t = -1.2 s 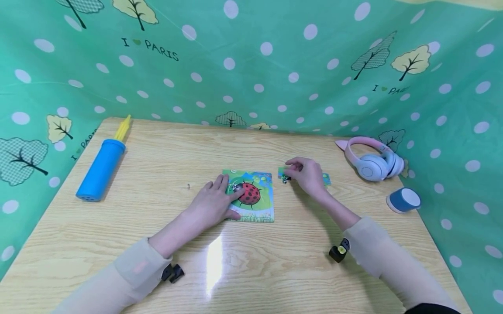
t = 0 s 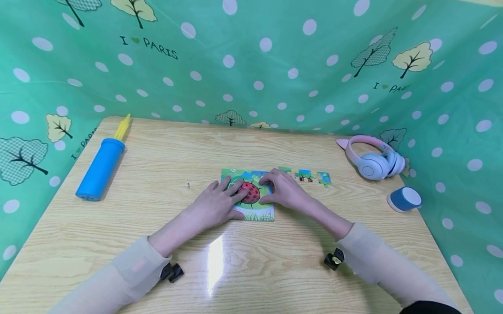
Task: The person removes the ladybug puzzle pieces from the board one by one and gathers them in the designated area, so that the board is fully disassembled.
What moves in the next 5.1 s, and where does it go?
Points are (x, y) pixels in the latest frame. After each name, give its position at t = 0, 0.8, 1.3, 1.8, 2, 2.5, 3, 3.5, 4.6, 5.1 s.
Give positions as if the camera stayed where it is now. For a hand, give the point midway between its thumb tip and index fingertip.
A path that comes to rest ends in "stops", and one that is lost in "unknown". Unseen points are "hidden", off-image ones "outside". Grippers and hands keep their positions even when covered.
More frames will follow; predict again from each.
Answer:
right hand: (256, 194) (255, 194) (256, 194) (256, 194) (256, 193) (259, 192) (262, 200) (262, 195) (263, 192) (268, 188)

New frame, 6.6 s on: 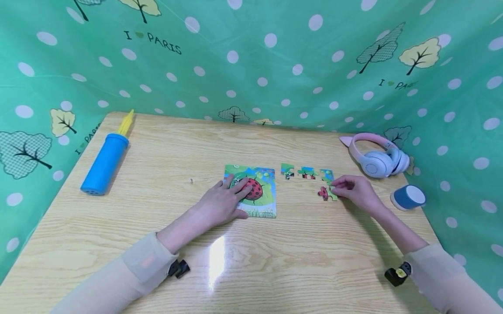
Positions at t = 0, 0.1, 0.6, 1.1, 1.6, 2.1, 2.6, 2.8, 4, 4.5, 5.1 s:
right hand: (331, 189) (331, 189) (331, 187) (289, 184) (259, 197) (257, 202) (258, 203) (258, 202) (258, 202) (258, 202) (260, 198)

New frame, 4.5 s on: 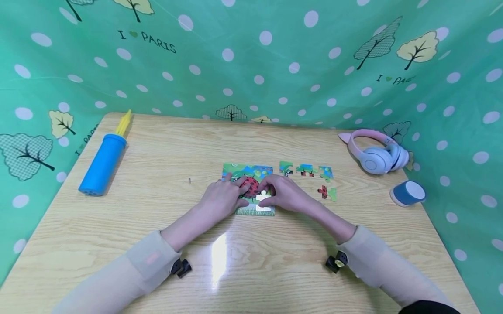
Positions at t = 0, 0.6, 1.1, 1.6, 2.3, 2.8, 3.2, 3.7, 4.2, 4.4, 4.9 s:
green and white puzzle corner piece: (265, 201) (266, 203) (265, 203) (259, 202) (263, 201) (270, 187) (305, 198) (330, 210) (332, 215) stops
right hand: (256, 200) (258, 196) (259, 196) (257, 195) (260, 195) (268, 180) (303, 191) (327, 204) (332, 211) stops

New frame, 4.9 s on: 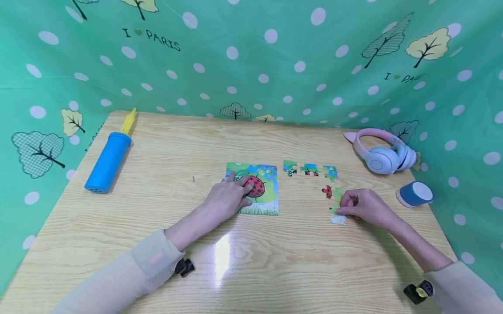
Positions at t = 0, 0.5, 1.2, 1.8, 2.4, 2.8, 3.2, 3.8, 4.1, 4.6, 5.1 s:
left hand: (250, 196) (250, 196) (246, 191) (243, 197) (245, 207) stops
right hand: (339, 212) (317, 184) (265, 180) (250, 186) stops

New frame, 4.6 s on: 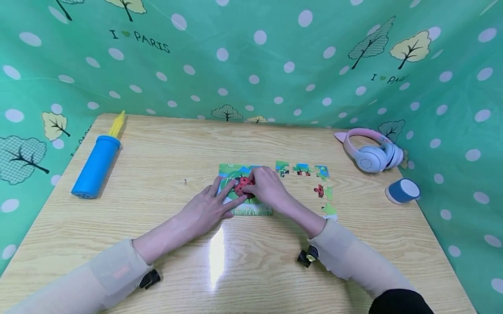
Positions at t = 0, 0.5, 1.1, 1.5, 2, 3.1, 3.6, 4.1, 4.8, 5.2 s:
red black-spotted puzzle piece: (244, 186) (244, 186) (243, 187) (243, 187) (245, 185) (293, 183) (303, 189) stops
right hand: (242, 188) (241, 188) (241, 185) (241, 184) (244, 178) (291, 176) (301, 184) stops

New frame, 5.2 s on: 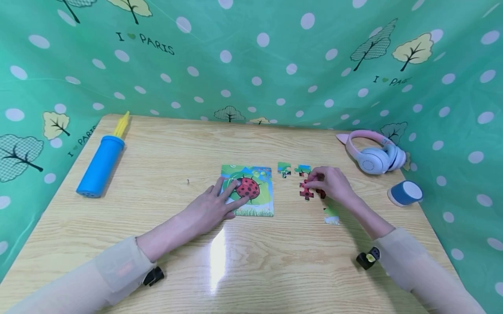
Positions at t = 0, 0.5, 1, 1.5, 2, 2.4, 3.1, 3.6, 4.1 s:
grass-patterned puzzle edge piece: (247, 208) (247, 208) (247, 208) (247, 208) (247, 208) (246, 207) (247, 204) (251, 200) (282, 199)
right hand: (305, 185) (290, 177) (265, 186) (245, 199) (241, 204) (243, 205) (243, 204) (248, 198) (280, 196)

